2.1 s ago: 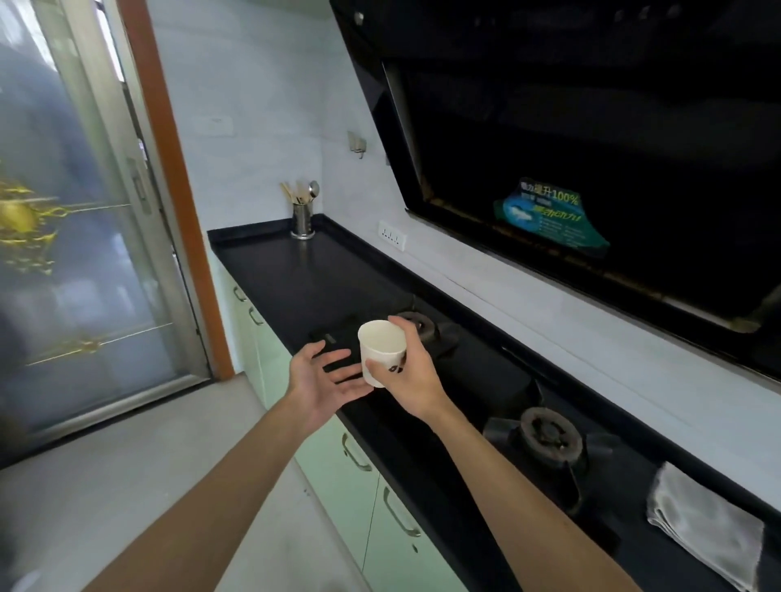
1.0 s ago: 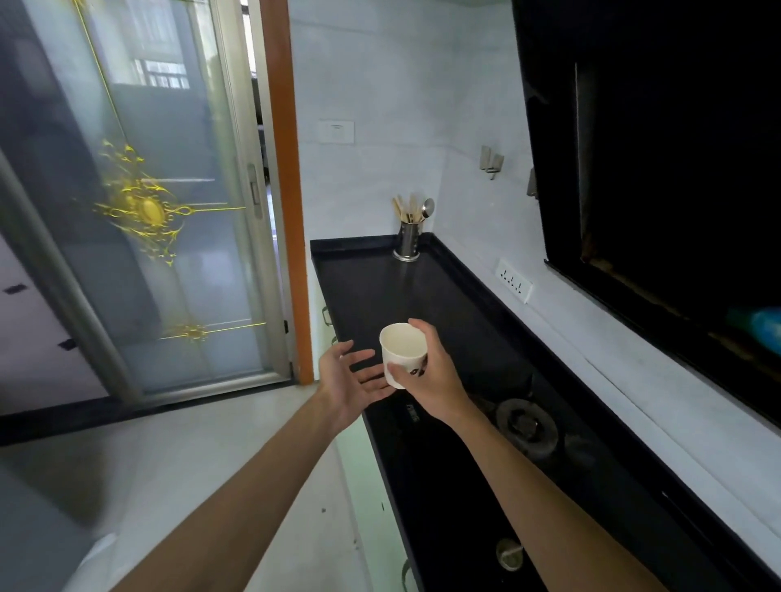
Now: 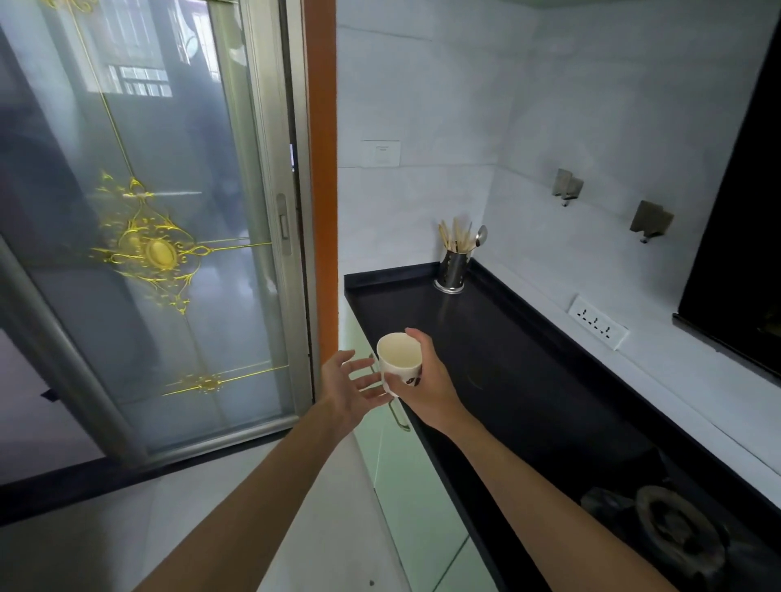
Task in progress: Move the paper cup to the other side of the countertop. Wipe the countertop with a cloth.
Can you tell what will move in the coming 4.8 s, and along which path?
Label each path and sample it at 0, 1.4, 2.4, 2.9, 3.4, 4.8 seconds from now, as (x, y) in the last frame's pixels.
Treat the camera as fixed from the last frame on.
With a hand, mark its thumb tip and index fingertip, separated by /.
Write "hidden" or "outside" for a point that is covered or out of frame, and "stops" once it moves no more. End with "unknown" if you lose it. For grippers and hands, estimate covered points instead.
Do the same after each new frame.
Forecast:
white paper cup: (400, 360) (406, 283) (470, 328) (460, 341) (460, 346) hidden
left hand: (358, 350)/(375, 361) (383, 274)/(396, 289) (457, 309)/(462, 328) (452, 319)/(454, 338) (454, 324)/(456, 340) outside
right hand: (381, 376)/(404, 329) (396, 292)/(415, 270) (456, 329)/(484, 323) (447, 342)/(474, 337) (446, 346)/(478, 341) outside

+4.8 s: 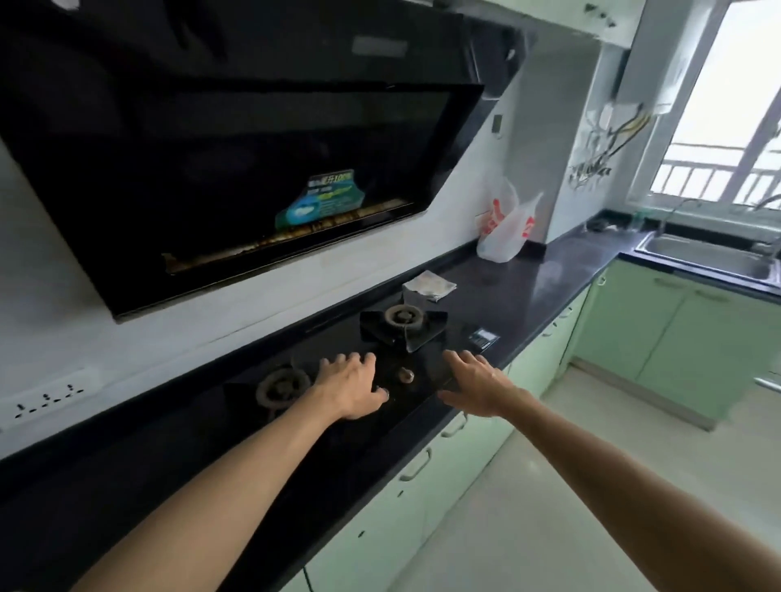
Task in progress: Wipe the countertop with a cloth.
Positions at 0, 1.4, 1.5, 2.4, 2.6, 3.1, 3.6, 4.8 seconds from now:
left hand: (383, 390)/(366, 358) (543, 311)/(538, 292) (551, 309)/(545, 293) (623, 274)/(614, 257) (629, 271)/(620, 254) (620, 262)/(612, 250) (597, 243)/(589, 234) (485, 251)/(469, 249)
right hand: (437, 392)/(443, 349) (590, 322)/(608, 296) (595, 321)/(613, 296) (676, 284)/(689, 262) (685, 287)/(696, 265) (671, 277)/(680, 259) (638, 246)/(646, 229) (501, 241)/(488, 232)

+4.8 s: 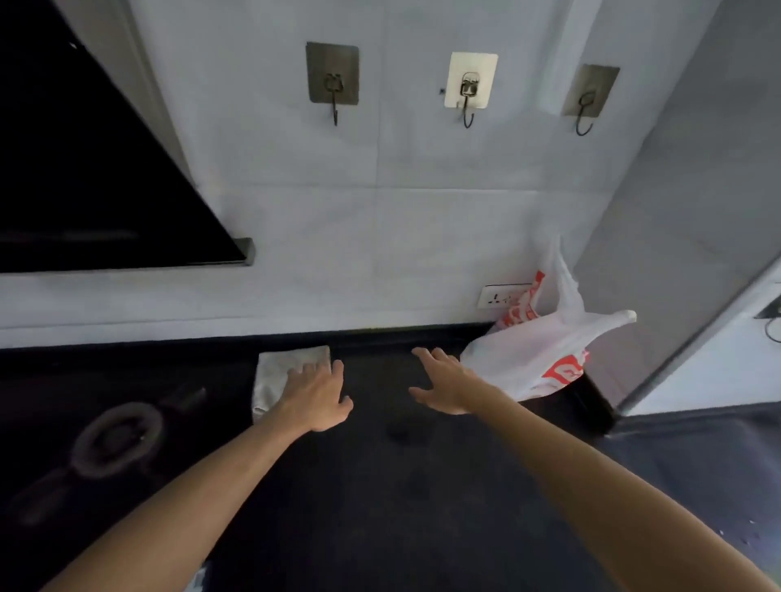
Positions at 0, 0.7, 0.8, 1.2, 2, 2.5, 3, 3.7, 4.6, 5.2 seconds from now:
folded grey cloth: (288, 378) (288, 378) (288, 378) (293, 382) (394, 386) (408, 426) (410, 421) (351, 450) (399, 488) (360, 474)
left hand: (348, 395)/(334, 366) (312, 498)/(291, 460) (311, 502)/(291, 466) stops
right hand: (409, 388)/(415, 346) (340, 443)/(342, 407) (335, 439)/(338, 404) (285, 395)/(287, 377) (363, 403)/(368, 368) (368, 448)/(370, 408) (378, 445)/(381, 401) (329, 492)/(319, 442) (375, 532)/(365, 474) (321, 516)/(321, 463)

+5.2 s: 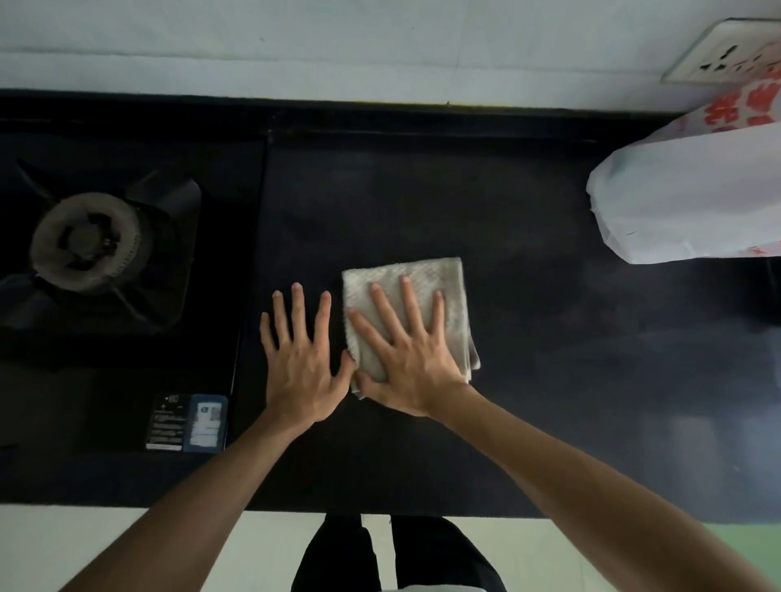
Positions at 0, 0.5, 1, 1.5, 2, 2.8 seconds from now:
folded grey cloth: (409, 325) (559, 328) (405, 258) (390, 229) (520, 229) (320, 182)
right hand: (355, 374)/(358, 308) (498, 355)/(512, 296) (371, 306)/(362, 249) (341, 264)/(342, 211) (469, 253)/(480, 202) (265, 208)/(275, 158)

